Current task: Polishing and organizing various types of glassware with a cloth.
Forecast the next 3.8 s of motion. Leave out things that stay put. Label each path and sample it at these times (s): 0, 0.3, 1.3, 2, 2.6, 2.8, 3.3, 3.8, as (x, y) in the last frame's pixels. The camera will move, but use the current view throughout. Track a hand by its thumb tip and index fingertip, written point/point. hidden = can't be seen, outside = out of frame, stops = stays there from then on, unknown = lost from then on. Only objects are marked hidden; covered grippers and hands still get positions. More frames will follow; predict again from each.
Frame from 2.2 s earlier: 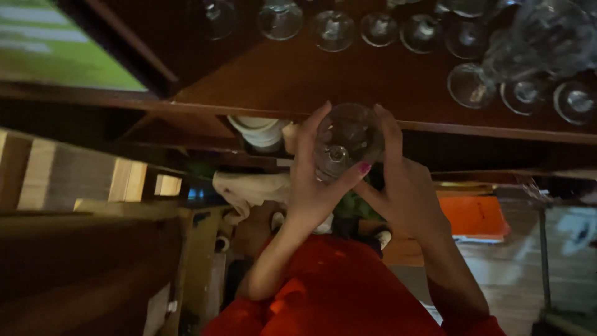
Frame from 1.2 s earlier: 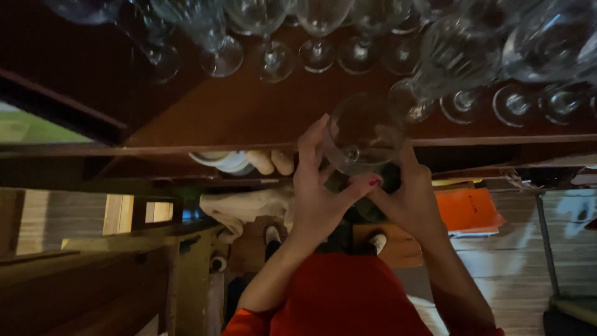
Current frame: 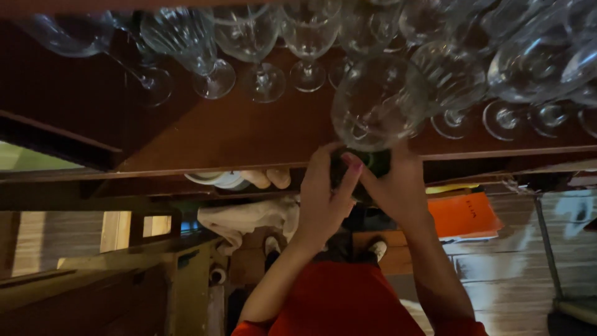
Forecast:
clear wine glass: (377, 105) (381, 100) (381, 87) (381, 89) (371, 88) (369, 87) (362, 86) (362, 86)
green cloth: (366, 166) (362, 172) (356, 183) (361, 178) (363, 175) (361, 175) (362, 178) (445, 204)
left hand: (357, 164)/(347, 146) (358, 169)/(346, 141) (348, 170)/(350, 144) (351, 168)/(351, 138) (351, 167)/(356, 137) (349, 169)/(353, 139) (351, 171)/(356, 156) (435, 193)/(440, 187)
right hand: (349, 158)/(372, 123) (354, 167)/(368, 137) (356, 176)/(355, 136) (354, 166)/(359, 130) (358, 171)/(362, 129) (358, 172)/(361, 131) (361, 177)/(364, 134) (438, 205)/(440, 176)

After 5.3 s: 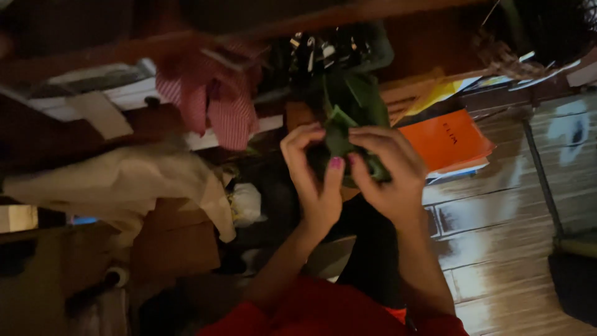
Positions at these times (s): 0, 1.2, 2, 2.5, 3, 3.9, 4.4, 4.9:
green cloth: (353, 126) (436, 225) outside outside outside outside outside outside
left hand: (337, 154)/(320, 133) (421, 221)/(417, 216) outside outside outside outside outside outside
right hand: (353, 153)/(357, 136) (452, 226)/(473, 199) outside outside outside outside outside outside

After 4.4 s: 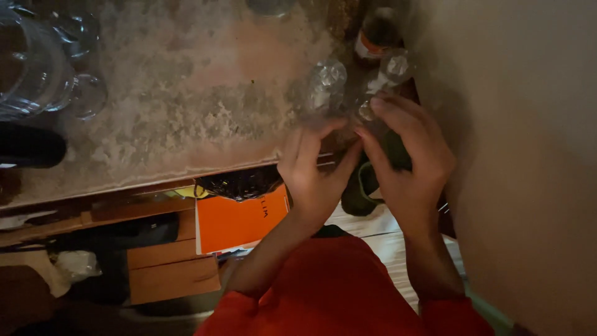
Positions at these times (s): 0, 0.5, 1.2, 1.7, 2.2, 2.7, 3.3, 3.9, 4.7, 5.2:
green cloth: (368, 182) (365, 175) (250, 230) (226, 153) (279, 80) (281, 55) (292, 64) (252, 116) (200, 323) outside
clear wine glass: (271, 6) (271, 6) (271, 6) (271, 6) (271, 6) (271, 6) outside outside (215, 165) (247, 264)
small clear glass shaker: (364, 116) (363, 108) (320, 134) hidden hidden hidden hidden hidden hidden hidden
left hand: (354, 140)/(339, 122) (355, 138)/(340, 118) (239, 169)/(230, 154) (210, 63)/(178, 11) outside outside outside (213, 11)/outside (166, 266)/(93, 279) outside/(170, 305)
right hand: (362, 130)/(379, 103) (362, 130)/(379, 101) (239, 153)/(231, 139) (216, 11)/outside outside outside outside (241, 8)/outside (189, 264)/(166, 251) outside

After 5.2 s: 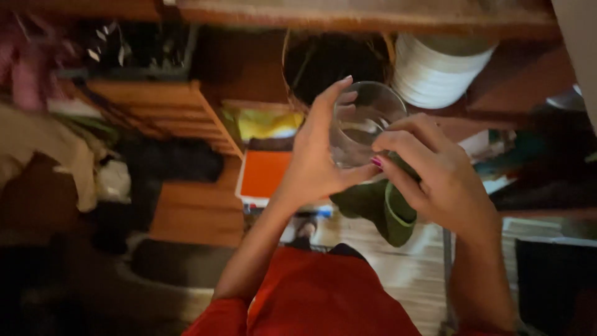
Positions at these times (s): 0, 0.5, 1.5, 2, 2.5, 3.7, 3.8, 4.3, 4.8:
green cloth: (384, 205) (473, 296) (197, 230) (116, 243) (114, 244) (115, 238) (137, 240) (152, 240) (180, 231)
clear wine glass: (366, 126) (365, 217) (207, 202) (170, 202) (178, 199) (171, 204) (168, 210) (182, 209) (199, 210)
left hand: (379, 164)/(346, 79) (405, 274)/(355, 212) (145, 249)/(139, 207) (26, 249)/(115, 183) (89, 215)/(135, 188) (98, 251)/(107, 198) (87, 262)/(105, 203) (72, 243)/(97, 207) (114, 250)/(107, 213)
right hand: (379, 161)/(379, 149) (481, 291)/(538, 261) (184, 198)/(181, 175) (120, 208)/(129, 174) (115, 220)/(123, 189) (117, 232)/(128, 212) (141, 210)/(149, 194) (156, 219)/(166, 206) (179, 193)/(182, 185)

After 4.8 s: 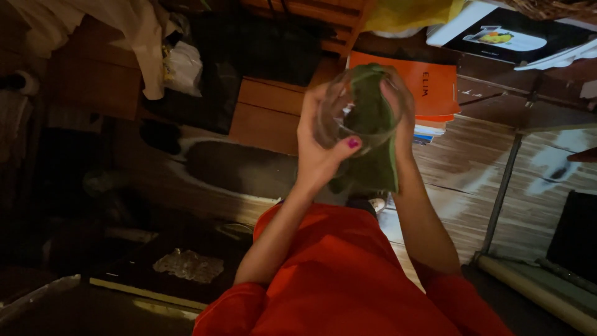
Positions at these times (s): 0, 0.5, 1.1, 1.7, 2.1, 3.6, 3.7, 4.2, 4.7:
green cloth: (369, 131) (334, 133) (329, 148) (344, 156) (358, 125) (340, 132) (334, 138) (328, 137) (335, 158)
clear wine glass: (362, 110) (317, 72) (288, 59) (340, 70) (352, 52) (363, 66) (330, 62) (285, 63) (339, 96)
left hand: (357, 139)/(337, 91) (312, 91)/(293, 56) (321, 108)/(312, 89) (337, 127)/(333, 106) (337, 102)/(336, 97) (331, 109)/(332, 95) (329, 104)/(326, 86) (312, 104)/(310, 90) (322, 127)/(336, 116)
right hand: (388, 80)/(377, 71) (331, 136)/(349, 89) (329, 133)/(326, 102) (338, 124)/(341, 105) (347, 103)/(354, 82) (356, 105)/(348, 90) (346, 103)/(339, 84) (321, 131)/(319, 102) (344, 119)/(342, 105)

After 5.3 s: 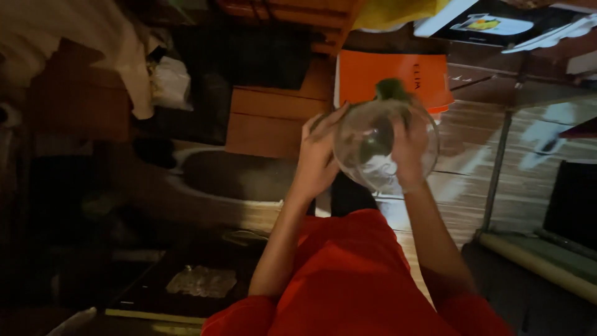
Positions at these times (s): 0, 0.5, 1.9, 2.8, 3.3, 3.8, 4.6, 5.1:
green cloth: (382, 117) (378, 76) (429, 20) (375, 7) (381, 20) (384, 9) (388, 35) outside
clear wine glass: (382, 147) (389, 85) (409, 43) (369, 26) (379, 34) (378, 38) (373, 50) (370, 42)
left hand: (350, 147)/(362, 129) (395, 132)/(356, 58) (424, 67)/(407, 4) (385, 59)/outside (401, 67)/outside (401, 68)/outside (397, 75)/(371, 19) (385, 70)/outside
right hand: (397, 122)/(397, 110) (401, 77)/(394, 54) (420, 46)/(429, 0) (392, 41)/(376, 9) (374, 38)/outside (389, 46)/(376, 26) (413, 33)/(390, 2) (363, 45)/(362, 26)

